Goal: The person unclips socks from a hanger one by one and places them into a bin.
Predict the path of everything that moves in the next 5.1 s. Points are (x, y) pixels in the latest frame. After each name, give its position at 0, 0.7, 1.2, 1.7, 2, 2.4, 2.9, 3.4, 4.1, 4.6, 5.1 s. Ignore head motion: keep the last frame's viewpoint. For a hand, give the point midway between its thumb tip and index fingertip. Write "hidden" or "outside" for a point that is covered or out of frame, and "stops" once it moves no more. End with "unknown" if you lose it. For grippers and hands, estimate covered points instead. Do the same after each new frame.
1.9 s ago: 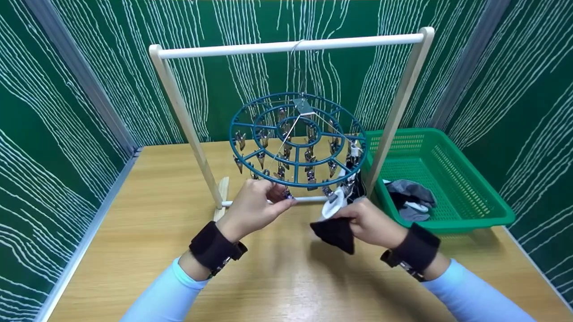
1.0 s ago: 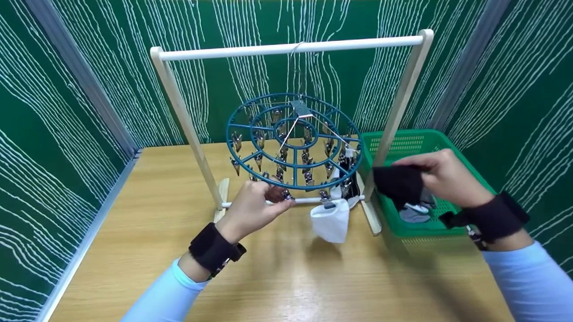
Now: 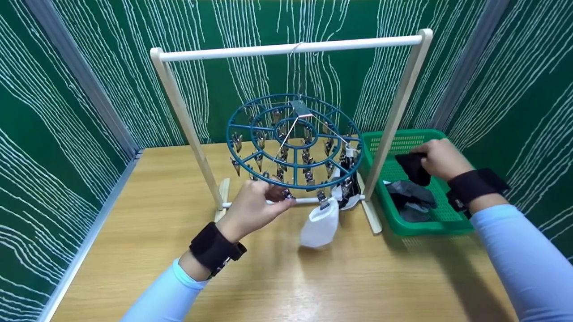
black sock: (414, 167) (400, 187) (399, 189) (413, 191) stops
left hand: (304, 198) (304, 197) (303, 198) (301, 198) (302, 198) (301, 198) (298, 196) (295, 195) (283, 186) (291, 176) (280, 171)
right hand: (429, 152) (419, 182) (418, 187) (415, 175) (412, 163) (407, 159) (378, 159) (364, 162) stops

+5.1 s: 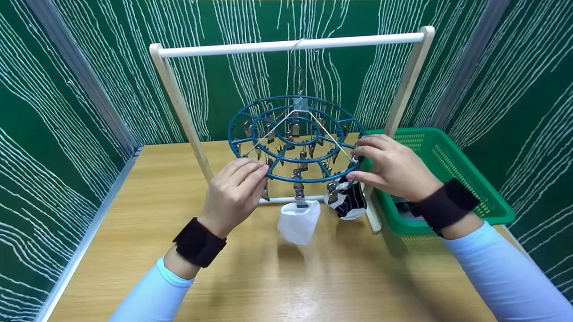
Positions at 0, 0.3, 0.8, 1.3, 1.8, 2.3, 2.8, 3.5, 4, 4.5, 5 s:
left hand: (279, 170) (273, 167) (272, 170) (296, 192) (305, 195) (304, 199) (306, 199) (308, 198) (307, 196) stops
right hand: (361, 164) (358, 167) (358, 167) (359, 167) (358, 168) (363, 171) (360, 198) (332, 220) (309, 222) (308, 212) (310, 216)

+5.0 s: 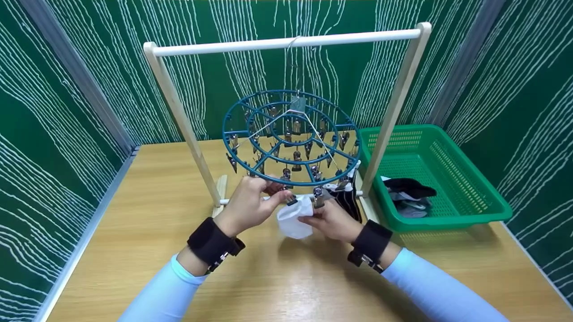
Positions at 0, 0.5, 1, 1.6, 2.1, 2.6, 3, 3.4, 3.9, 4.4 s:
white sock: (295, 219) (313, 226) (330, 221) (354, 209) (385, 178) (415, 153) (418, 155) (414, 172) (394, 184) (398, 187)
right hand: (309, 214) (324, 215) (340, 208) (363, 193) (398, 162) (431, 140) (438, 142) (429, 161) (408, 181) (410, 182)

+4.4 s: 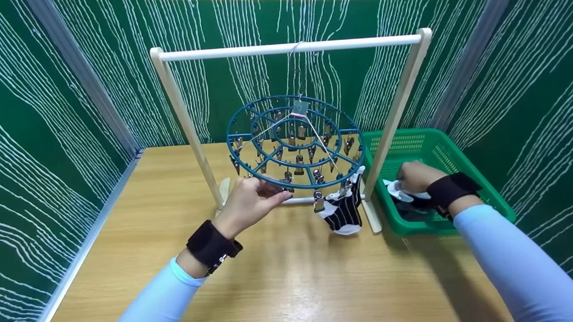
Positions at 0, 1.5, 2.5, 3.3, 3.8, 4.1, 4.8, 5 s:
left hand: (300, 191) (292, 189) (291, 173) (268, 166) (261, 163) (277, 179) (311, 197) (314, 197)
right hand: (412, 186) (369, 163) (359, 169) (356, 170) stops

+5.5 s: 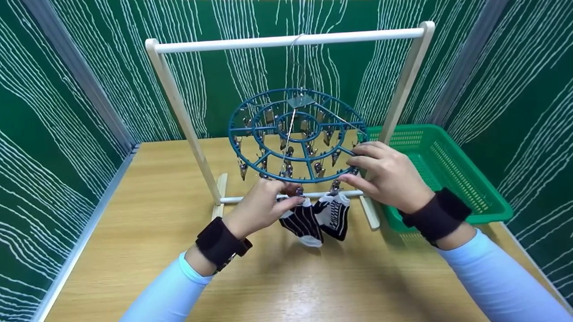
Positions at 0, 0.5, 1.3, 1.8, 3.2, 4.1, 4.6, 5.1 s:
black sock with white stripes: (302, 223) (302, 223) (301, 216) (300, 216) (304, 224) (339, 231) (369, 201) (403, 167)
left hand: (316, 195) (312, 193) (311, 190) (310, 189) (309, 191) stops
right hand: (354, 169) (361, 173) (329, 213) (320, 221) (320, 218) (349, 208) (381, 181) (415, 147)

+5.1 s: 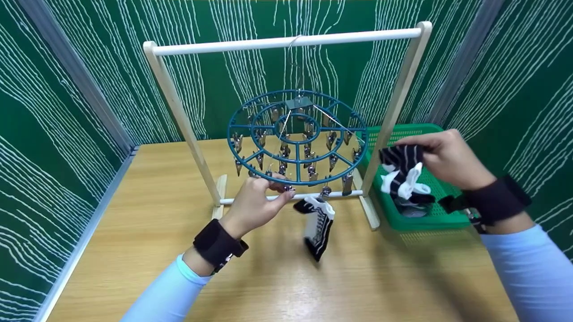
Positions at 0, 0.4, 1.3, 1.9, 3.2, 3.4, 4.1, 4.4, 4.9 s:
black sock with white stripes: (402, 166) (413, 151) (409, 159) (396, 176) (392, 177) (392, 177) hidden hidden hidden
left hand: (305, 188) (307, 188) (305, 188) (305, 188) (299, 187) (298, 187) (287, 189) (281, 186) (286, 173)
right hand: (414, 146) (433, 133) (438, 154) (420, 174) (388, 152) (378, 151) (360, 166) stops

